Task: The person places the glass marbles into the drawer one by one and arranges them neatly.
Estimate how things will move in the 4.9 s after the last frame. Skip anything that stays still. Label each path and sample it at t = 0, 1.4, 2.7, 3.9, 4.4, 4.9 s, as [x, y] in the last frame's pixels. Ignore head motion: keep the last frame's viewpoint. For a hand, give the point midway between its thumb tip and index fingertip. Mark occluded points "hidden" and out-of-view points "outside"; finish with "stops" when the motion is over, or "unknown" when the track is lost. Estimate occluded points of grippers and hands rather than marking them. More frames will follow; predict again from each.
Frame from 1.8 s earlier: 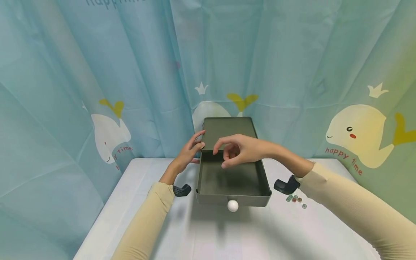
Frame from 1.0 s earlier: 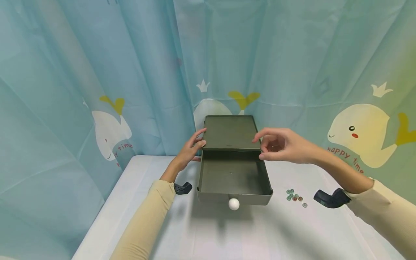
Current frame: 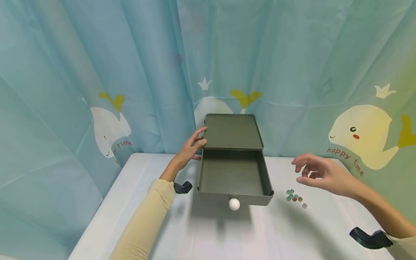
clear grey glass marble: [305, 206] [305, 206] [306, 206] [306, 206] [306, 202] [307, 195]
right hand: [297, 175] [307, 203] [306, 208] [308, 208] [308, 203] [307, 196]

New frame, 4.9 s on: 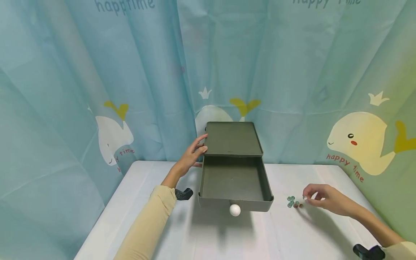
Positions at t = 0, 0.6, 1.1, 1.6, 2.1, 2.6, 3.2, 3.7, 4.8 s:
clear grey glass marble: [306, 199] [302, 187] [299, 170] [295, 153] [294, 151] [287, 149] [263, 151] [239, 152] [213, 166]
right hand: [307, 201] [302, 191] [300, 174] [296, 158] [295, 156] [288, 154] [264, 153] [239, 155] [214, 169]

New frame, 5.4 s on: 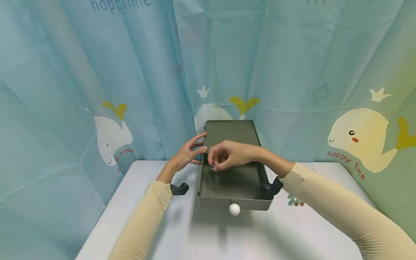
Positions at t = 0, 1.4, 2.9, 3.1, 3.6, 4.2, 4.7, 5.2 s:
right hand: [213, 169] [246, 161] [302, 186] [302, 190] [303, 197] [301, 202] [301, 204] [302, 205]

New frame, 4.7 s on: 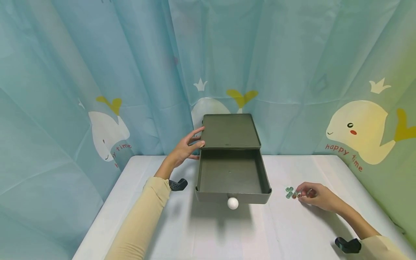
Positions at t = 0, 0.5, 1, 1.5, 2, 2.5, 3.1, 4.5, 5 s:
amber glass marble: [299, 196] [300, 196] [299, 196] [299, 197] [300, 196] [300, 182] [298, 160] [291, 137] [272, 134]
right hand: [299, 197] [300, 199] [300, 198] [300, 199] [303, 198] [301, 184] [298, 164] [293, 140] [274, 138]

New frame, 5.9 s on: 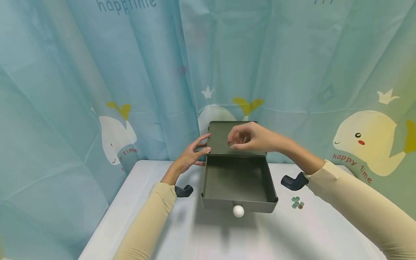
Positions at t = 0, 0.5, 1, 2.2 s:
amber glass marble: [231, 144] [212, 153] [210, 156] hidden
right hand: [231, 147] [214, 156] [211, 159] [210, 160]

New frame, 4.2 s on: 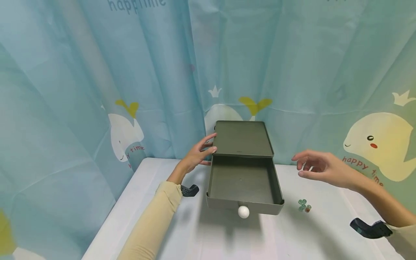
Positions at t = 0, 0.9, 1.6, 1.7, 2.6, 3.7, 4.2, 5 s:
green glass marble: [309, 207] [309, 207] [309, 207] [309, 207] [309, 206] [310, 207] [311, 207] [312, 187]
right hand: [298, 170] [314, 193] [312, 205] [312, 206] [310, 209] [310, 210] [313, 210] [313, 189]

